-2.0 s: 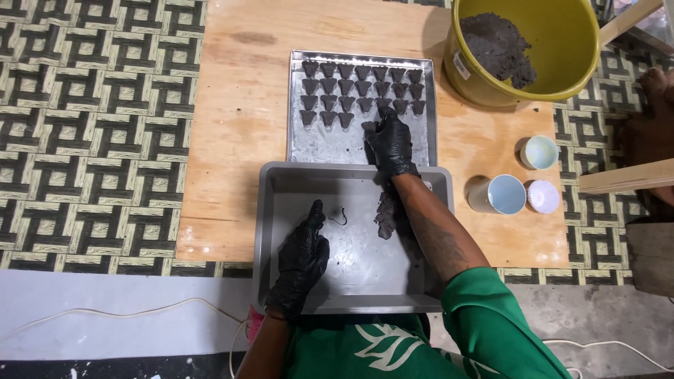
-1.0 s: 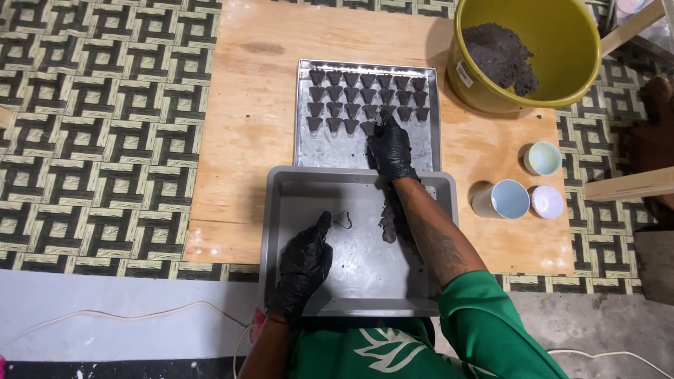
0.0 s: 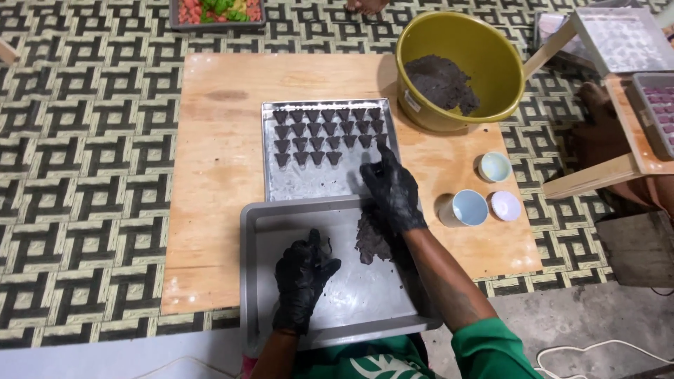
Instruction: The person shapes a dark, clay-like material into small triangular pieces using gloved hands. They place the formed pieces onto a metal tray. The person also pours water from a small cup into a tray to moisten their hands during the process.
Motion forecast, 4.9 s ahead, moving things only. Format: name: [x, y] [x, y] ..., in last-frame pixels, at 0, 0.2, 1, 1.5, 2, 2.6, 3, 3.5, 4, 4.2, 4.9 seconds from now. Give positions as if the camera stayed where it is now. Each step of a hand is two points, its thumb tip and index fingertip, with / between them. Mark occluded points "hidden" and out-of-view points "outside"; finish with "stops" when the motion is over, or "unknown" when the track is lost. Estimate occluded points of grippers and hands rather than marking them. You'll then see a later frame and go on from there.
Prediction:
light blue plastic cup: [464, 208] [464, 208] [464, 208] [464, 208] [464, 208] [464, 208] [467, 208] [417, 210] [337, 251] [343, 256] [360, 254]
left hand: [338, 261]/[317, 233] [326, 255]/[321, 233] [337, 260]/[316, 244] [335, 247]/[330, 239] [325, 235]/[315, 229] [330, 245]/[323, 239] [328, 240]/[320, 235] [325, 227]/[316, 218] [310, 228]/[325, 215] [320, 230]/[337, 221] [347, 221]/[351, 216]
right hand: [364, 166]/[377, 140] [373, 179]/[381, 162] [381, 260]/[390, 223] [377, 261]/[387, 229] [351, 255]/[358, 253] [377, 235]/[381, 216] [463, 232]/[467, 215] [426, 232]/[428, 218] [345, 271]/[347, 244] [358, 243]/[369, 212] [347, 274]/[344, 247]

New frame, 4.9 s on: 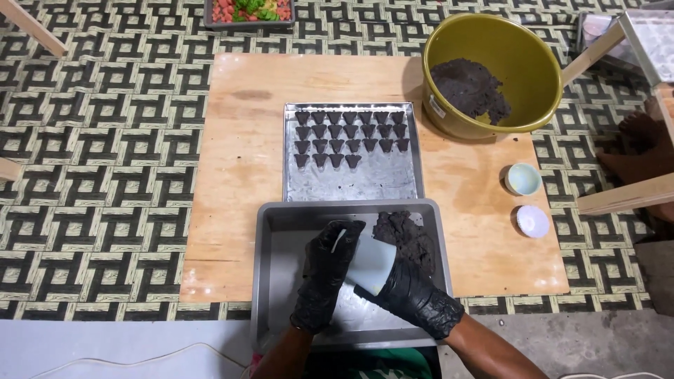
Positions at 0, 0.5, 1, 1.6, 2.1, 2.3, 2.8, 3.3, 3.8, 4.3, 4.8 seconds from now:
light blue plastic cup: [369, 263] [358, 256] [321, 236] [323, 242] [350, 251] [356, 255] [487, 215] [487, 226] stops
left hand: [357, 230]/[362, 225] [338, 225]/[352, 220] [284, 223]/[297, 217] [291, 229]/[296, 229] [331, 218]/[336, 215] [350, 256]/[334, 225] [337, 223]/[331, 214] [390, 280]/[387, 220] [382, 279]/[393, 230] [386, 265]/[394, 233] [382, 264]/[389, 226]
right hand: [354, 284]/[352, 256] [370, 307]/[356, 294] [403, 286]/[406, 272] [392, 246]/[395, 255] [380, 255]/[383, 229] [353, 284]/[393, 207] [459, 223]/[512, 191] [464, 224]/[511, 203] [473, 221]/[511, 202] [470, 226]/[502, 207] [472, 230]/[515, 204]

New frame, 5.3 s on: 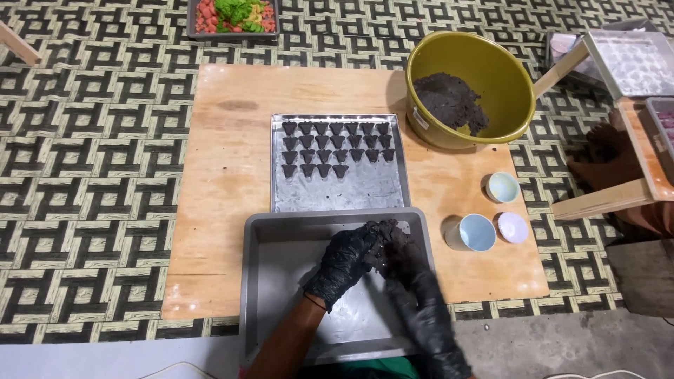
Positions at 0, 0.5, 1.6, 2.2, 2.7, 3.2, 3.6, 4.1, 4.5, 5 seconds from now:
lump of dark clay: [392, 244] [394, 245] [389, 234] [390, 225] [392, 235] [376, 249] [347, 248] [349, 236] [357, 244] [365, 246]
left hand: [372, 252]/[390, 227] [372, 261]/[371, 227] [387, 260]/[376, 223] [390, 262]/[386, 213] [384, 259]/[381, 217] [370, 288]/[373, 238] [349, 264]/[350, 222] [359, 264]/[352, 223] [359, 248]/[348, 217] [362, 225]/[352, 205]
right hand: [389, 285]/[406, 245] [369, 291]/[375, 281] [375, 268]/[379, 260] [375, 259]/[378, 250] [373, 273]/[372, 266] [370, 289]/[372, 273] [340, 272]/[352, 227] [353, 250]/[347, 242] [365, 226]/[359, 222] [371, 249]/[364, 235]

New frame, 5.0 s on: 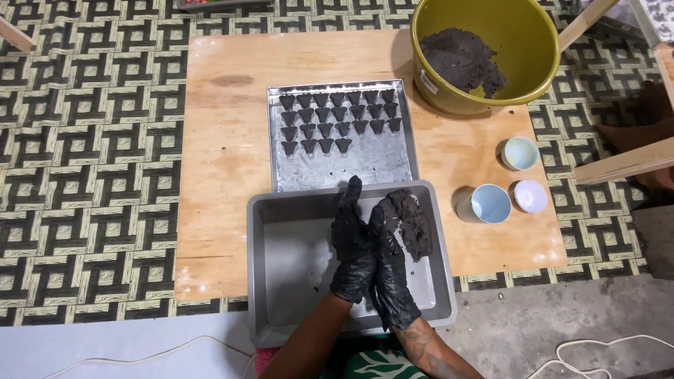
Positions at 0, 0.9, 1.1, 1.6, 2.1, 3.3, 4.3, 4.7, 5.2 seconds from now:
lump of dark clay: [371, 232] [354, 225] [352, 227] [351, 239] [369, 236] hidden hidden hidden hidden
left hand: [370, 206]/[358, 185] [345, 228]/[338, 207] [340, 230]/[346, 211] [335, 217]/[351, 214] [369, 229]/[360, 213] [387, 226]/[394, 216] [406, 236]/[407, 223] [397, 216]/[384, 184] [394, 233]/[375, 200]
right hand: [380, 230]/[374, 215] [375, 234]/[357, 230] [376, 239]/[359, 217] [349, 261]/[367, 215] [373, 239]/[384, 203] [397, 238]/[389, 219] [415, 212]/[391, 195] [406, 228]/[388, 213] [401, 254]/[383, 238]

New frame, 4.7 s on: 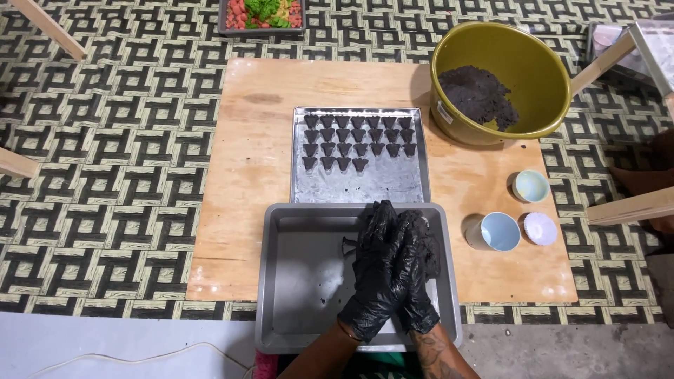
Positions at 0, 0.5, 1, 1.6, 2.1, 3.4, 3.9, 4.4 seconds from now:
lump of dark clay: hidden hidden hidden hidden [392, 246] hidden [415, 257] [407, 263]
left hand: [408, 236]/[398, 205] [404, 252]/[389, 218] [392, 247]/[386, 214] [391, 262]/[388, 232] [398, 251]/[392, 220] [409, 209]/[376, 184] [337, 216]/[339, 204] [364, 256]/[346, 234]
right hand: [414, 252]/[397, 236] [407, 278]/[391, 261] [402, 276]/[379, 257] [399, 261]/[386, 244] [421, 245]/[390, 219] [409, 247]/[398, 236] [437, 233]/[419, 231] [418, 229]/[412, 236]

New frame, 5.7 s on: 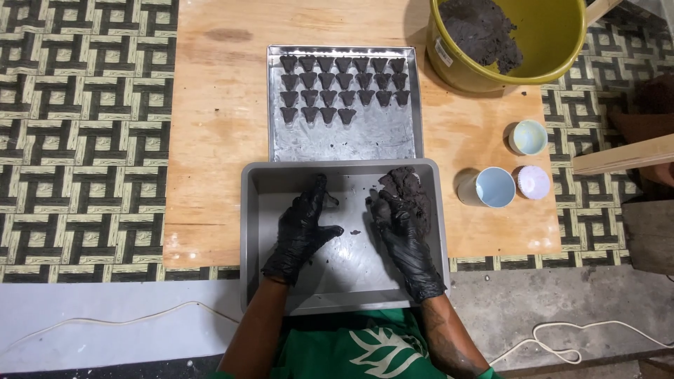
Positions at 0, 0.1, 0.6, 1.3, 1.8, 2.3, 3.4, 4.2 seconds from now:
small metal shape cutter: [331, 200] [331, 201] [331, 197] [350, 177] [349, 179] [348, 184] [325, 201] [328, 214]
lump of dark clay: [382, 214] [382, 214] [381, 216] [383, 218] [368, 231] stops
left hand: [345, 232]/[324, 185] [345, 232]/[326, 185] [348, 227]/[324, 178] [391, 239]/[383, 196] [354, 186]/[350, 171] [352, 189]/[340, 178] [325, 208]/[320, 198] [335, 234]/[326, 202]
right hand: [374, 206]/[381, 193] [370, 216]/[375, 190] [372, 214]/[377, 197] [382, 221]/[383, 205] [394, 201]/[409, 192] [396, 198]/[399, 195] [390, 195]/[383, 187] [351, 263]/[359, 275]

